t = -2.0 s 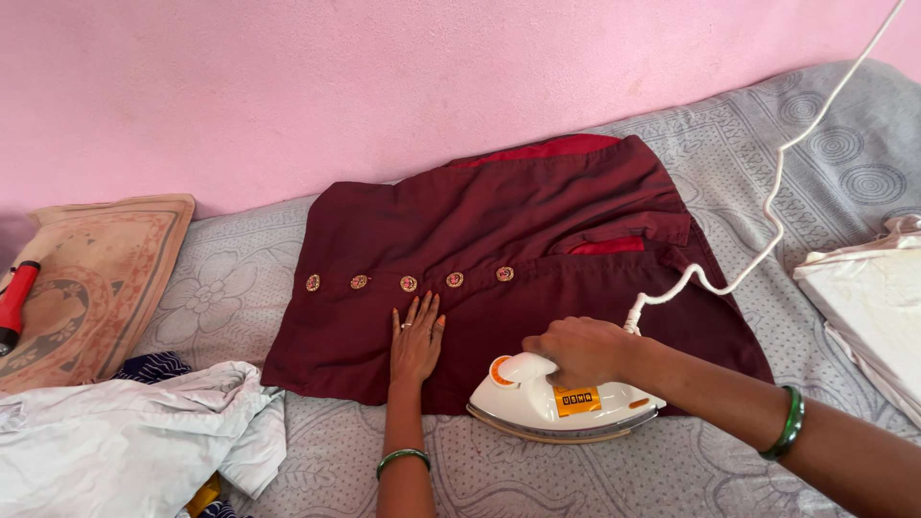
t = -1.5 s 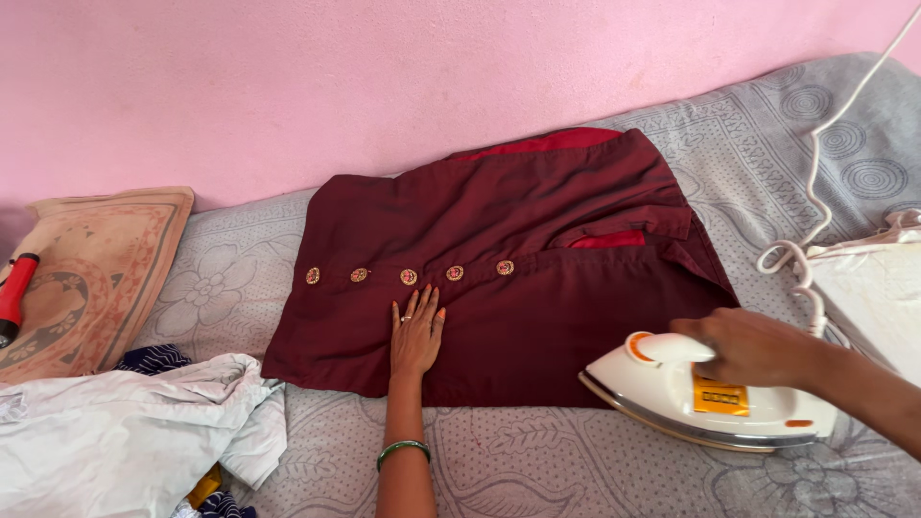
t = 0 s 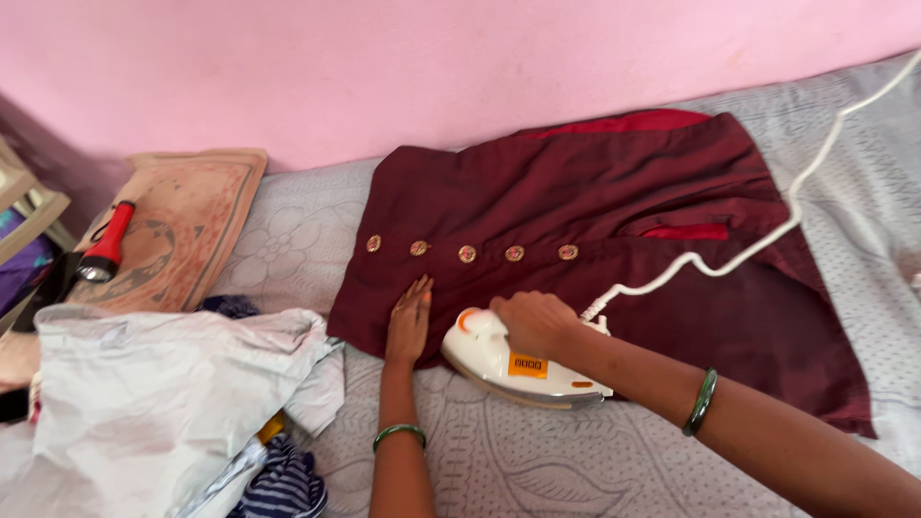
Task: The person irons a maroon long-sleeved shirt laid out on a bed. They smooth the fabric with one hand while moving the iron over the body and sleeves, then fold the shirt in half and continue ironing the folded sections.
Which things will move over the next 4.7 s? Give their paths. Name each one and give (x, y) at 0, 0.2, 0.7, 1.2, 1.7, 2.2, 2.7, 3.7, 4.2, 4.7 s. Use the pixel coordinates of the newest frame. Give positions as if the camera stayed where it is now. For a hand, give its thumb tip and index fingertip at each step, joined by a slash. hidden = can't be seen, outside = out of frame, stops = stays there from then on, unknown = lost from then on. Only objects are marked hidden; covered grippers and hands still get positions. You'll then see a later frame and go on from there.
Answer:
white electric iron: (524, 363) (536, 366) (511, 364) (603, 389) (528, 366) (617, 381) (756, 402) (789, 273) (819, 343) outside
left hand: (427, 291)/(429, 278) (433, 299)/(432, 279) (429, 291)/(431, 277) (428, 292)/(431, 276) (429, 288)/(431, 274) (428, 292)/(430, 275) (472, 287)/(463, 266) (519, 290)/(497, 271) (698, 416)/(715, 359) (805, 383)/(826, 356)
right hand: (510, 340)/(503, 321) (520, 347)/(505, 328) (494, 342)/(484, 323) (580, 368)/(568, 342) (512, 342)/(503, 324) (611, 360)/(591, 330) (757, 371)/(741, 323) (819, 230)/(828, 220) (839, 288)/(841, 278) outside

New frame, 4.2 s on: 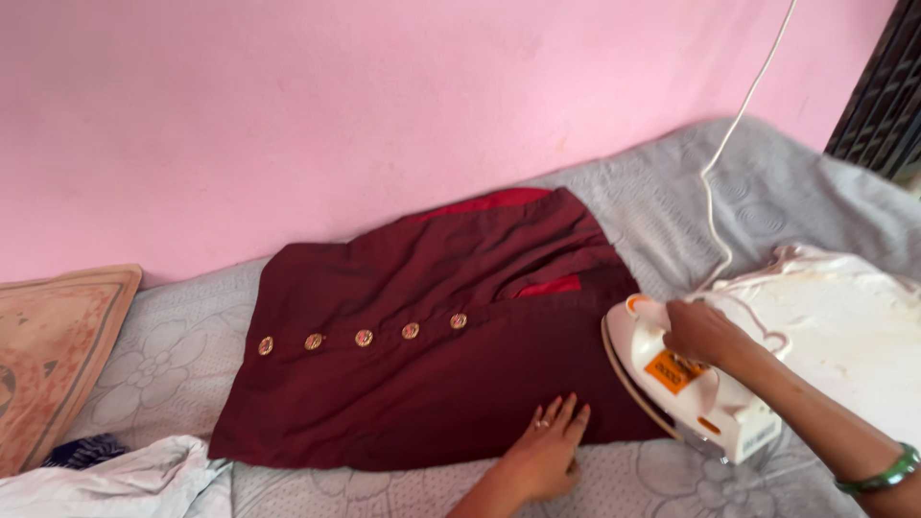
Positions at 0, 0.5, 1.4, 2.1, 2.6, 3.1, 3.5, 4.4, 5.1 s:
white electric iron: (685, 374) outside (828, 324) (828, 324) (828, 324) (828, 324) (828, 324) (828, 324) (658, 327)
maroon long-sleeved shirt: (458, 328) (458, 328) (458, 328) (464, 400) (462, 388) (469, 353) (448, 360) (462, 378) (462, 378)
left hand: (573, 469)/(582, 410) (656, 420)/(667, 392) (379, 458)/(402, 415) outside/(345, 495) (437, 362)/(437, 347) (397, 294)/(394, 288) (506, 325)/(509, 305) (612, 391)/(613, 358) (462, 354)/(450, 337)
right hand: (669, 329)/(671, 320) outside (734, 387)/(709, 327) (723, 507)/(690, 499) (633, 296)/(634, 298) (586, 247)/(587, 242) (625, 310)/(618, 294) (800, 284)/(814, 252) (645, 290)/(652, 266)

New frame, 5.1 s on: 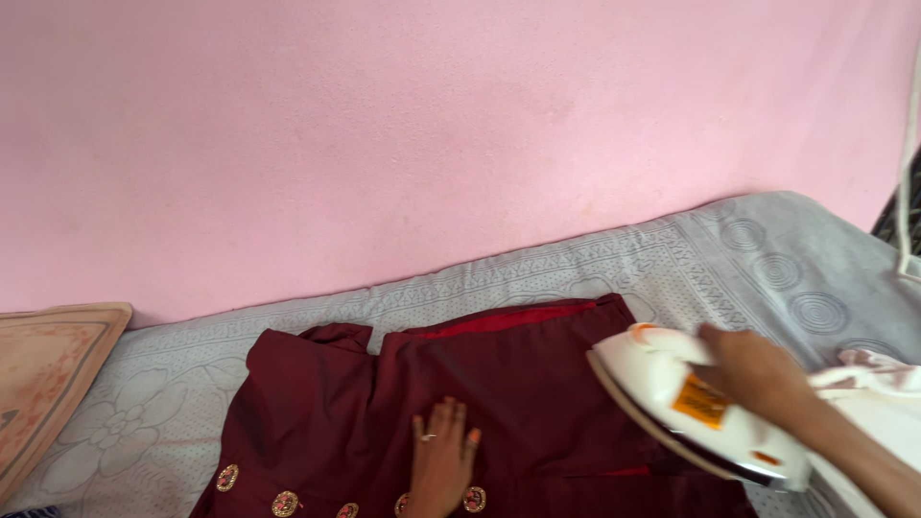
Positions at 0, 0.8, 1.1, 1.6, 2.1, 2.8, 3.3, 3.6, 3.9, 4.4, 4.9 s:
white electric iron: (699, 403) (579, 334) (615, 413) (552, 424) (649, 413) (605, 492) (545, 446) (596, 472) (654, 449) (640, 375) (638, 306)
left hand: (474, 429)/(460, 404) (403, 406)/(384, 384) (404, 407)/(385, 384) (401, 403)/(383, 379) (401, 404)/(384, 381) (396, 404)/(380, 381) (396, 403)/(382, 380) (393, 403)/(379, 379) (396, 402)/(380, 379) stops
right hand: (696, 372)/(705, 343) (576, 301)/(575, 291) (604, 396)/(592, 372) (546, 400)/(530, 374) (645, 390)/(634, 368) (572, 448)/(598, 447) (538, 403)/(546, 401) (593, 427)/(602, 424) (656, 407)/(668, 405) (647, 337)/(658, 334) (637, 269)/(647, 264)

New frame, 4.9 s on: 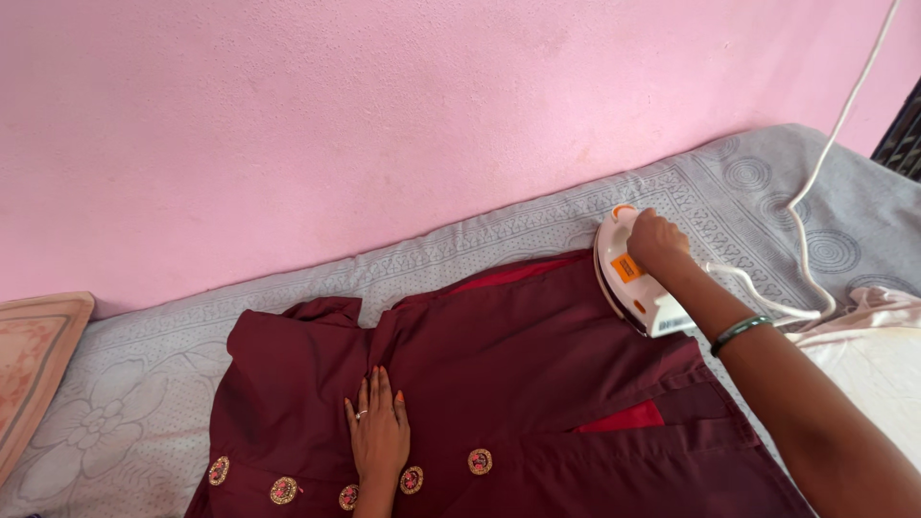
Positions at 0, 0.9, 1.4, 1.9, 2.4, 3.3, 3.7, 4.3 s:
white electric iron: (636, 272) (636, 287) (583, 320) (505, 299) (443, 299) (499, 287) (546, 288) (612, 285)
left hand: (399, 395)/(379, 372) (400, 394)/(378, 371) (367, 374)/(361, 345) (323, 361)/(326, 332) (322, 322)/(312, 299) (342, 349)/(325, 329) stops
right hand: (640, 234)/(649, 228) (627, 254)/(643, 239) (572, 303)/(577, 278) (492, 283)/(491, 261) (429, 285)/(434, 263) (488, 265)/(496, 250) (537, 259)/(547, 249) (602, 255)/(615, 245)

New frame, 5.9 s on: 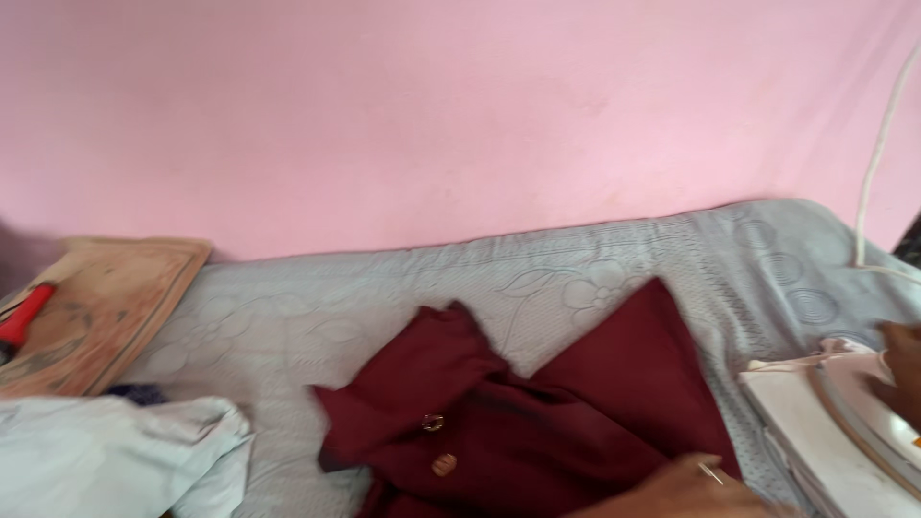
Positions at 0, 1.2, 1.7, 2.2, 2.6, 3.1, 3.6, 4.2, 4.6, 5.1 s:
white electric iron: (881, 410) (849, 388) stops
maroon long-sleeved shirt: (540, 432) (574, 437) (599, 422) (524, 191) (504, 275) (507, 281) (502, 278) (505, 291) (490, 281) (493, 280)
left hand: (723, 508)/(737, 497) (339, 414)/(355, 417) (440, 512)/(466, 472) (397, 152)/(391, 146) (405, 280)/(387, 258) (354, 298)/(357, 283) (418, 332)/(406, 311) (423, 286)/(411, 273) (490, 321)/(487, 316) (574, 341)/(581, 338)
right hand: (849, 383)/(859, 343) (736, 257)/(748, 234) (688, 499)/(652, 473) (615, 122)/(607, 84) (622, 233)/(612, 214) (667, 267)/(667, 235) (647, 357)/(632, 346) (587, 243)/(596, 216) (626, 339)/(627, 322) (643, 334)/(649, 304)

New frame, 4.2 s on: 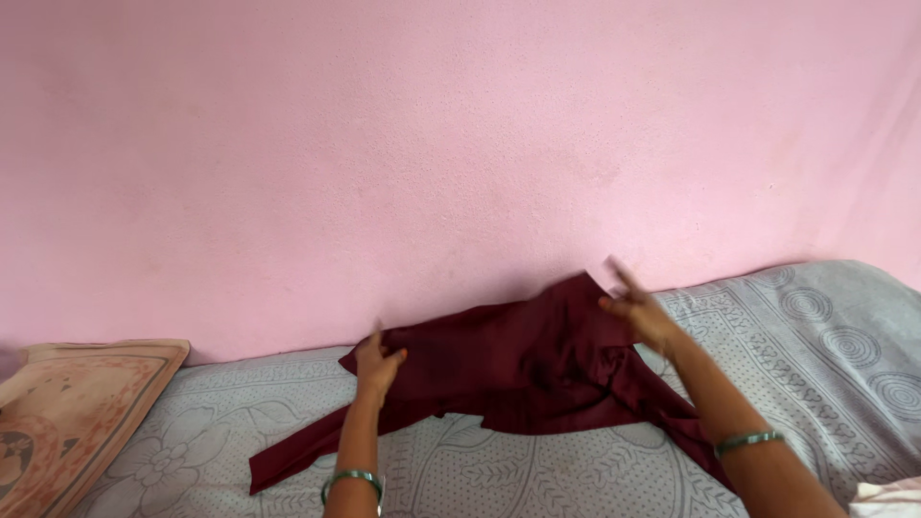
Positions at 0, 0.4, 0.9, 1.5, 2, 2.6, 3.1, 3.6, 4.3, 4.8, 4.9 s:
maroon long-sleeved shirt: (511, 363) (492, 352) (496, 351) (513, 378) (501, 371) (489, 393) (492, 404) stops
left hand: (412, 363)/(397, 347) (496, 405)/(491, 397) (603, 428)/(610, 421) (616, 374)/(581, 356) (437, 343)/(462, 335) (449, 452)/(445, 434) outside/(596, 472) outside/(592, 473) outside (576, 508)/(561, 467) (576, 509)/(562, 469)
right hand: (608, 304)/(615, 270) (669, 424)/(666, 401) (696, 427)/(700, 386) (826, 325)/(813, 323) (761, 382)/(768, 377) (767, 453)/(762, 426) outside/(612, 481) outside/(717, 474) outside (760, 509)/(796, 500) outside/(777, 483)

